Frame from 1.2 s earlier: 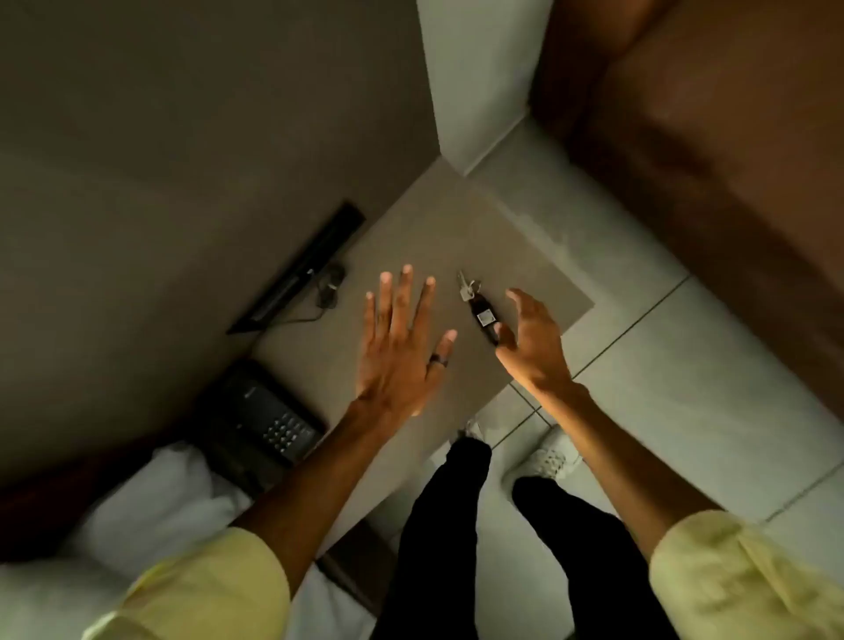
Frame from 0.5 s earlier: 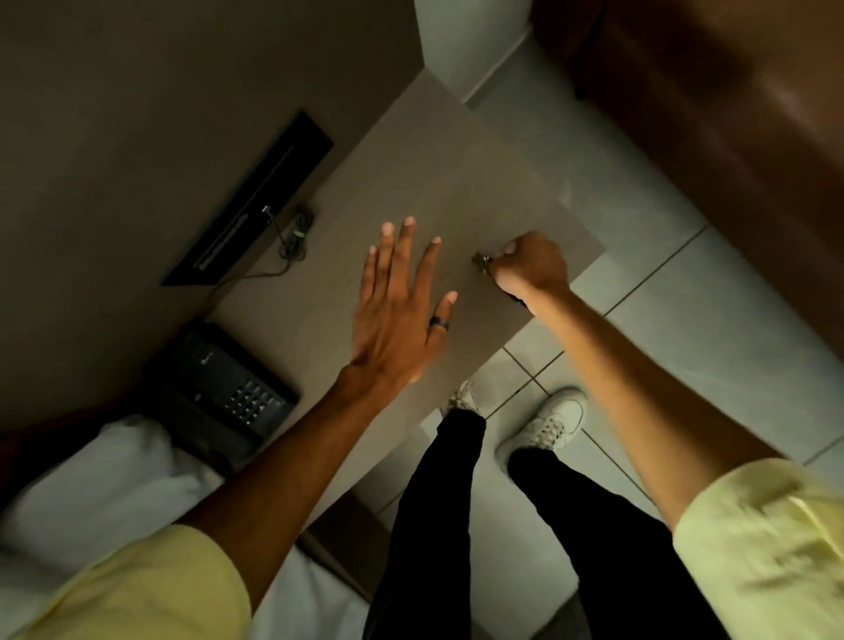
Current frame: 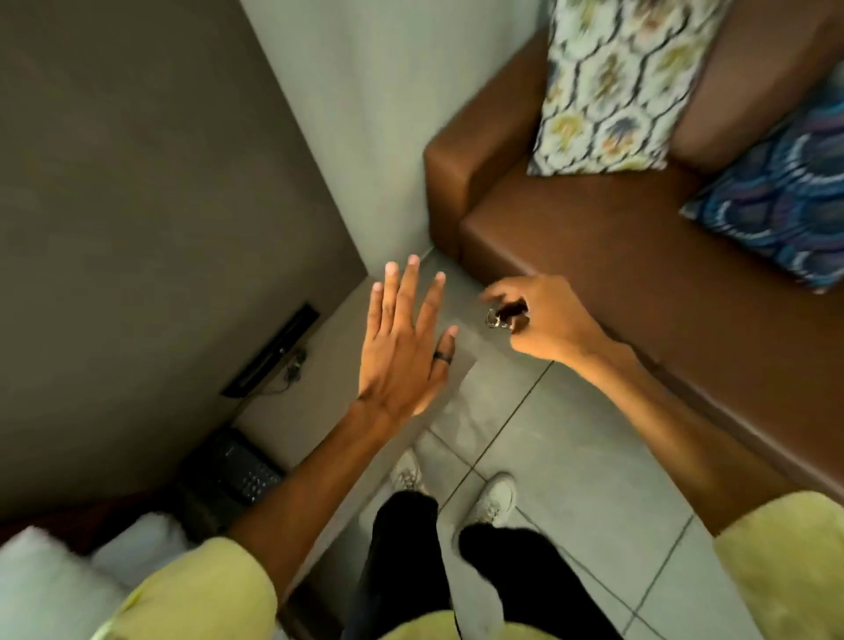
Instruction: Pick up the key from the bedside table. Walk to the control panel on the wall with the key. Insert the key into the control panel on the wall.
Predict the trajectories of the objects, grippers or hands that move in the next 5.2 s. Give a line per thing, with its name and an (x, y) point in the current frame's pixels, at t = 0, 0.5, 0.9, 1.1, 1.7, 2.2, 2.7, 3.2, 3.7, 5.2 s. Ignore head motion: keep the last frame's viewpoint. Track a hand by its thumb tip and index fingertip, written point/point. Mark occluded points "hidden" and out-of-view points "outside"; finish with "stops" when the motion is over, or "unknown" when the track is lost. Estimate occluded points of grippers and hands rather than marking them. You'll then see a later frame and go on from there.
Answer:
key with black tag and ring: (506, 314) outside hidden hidden hidden hidden hidden hidden hidden hidden
left hand: (450, 324)/(431, 269) outside unknown
right hand: (521, 329)/(486, 300) outside unknown

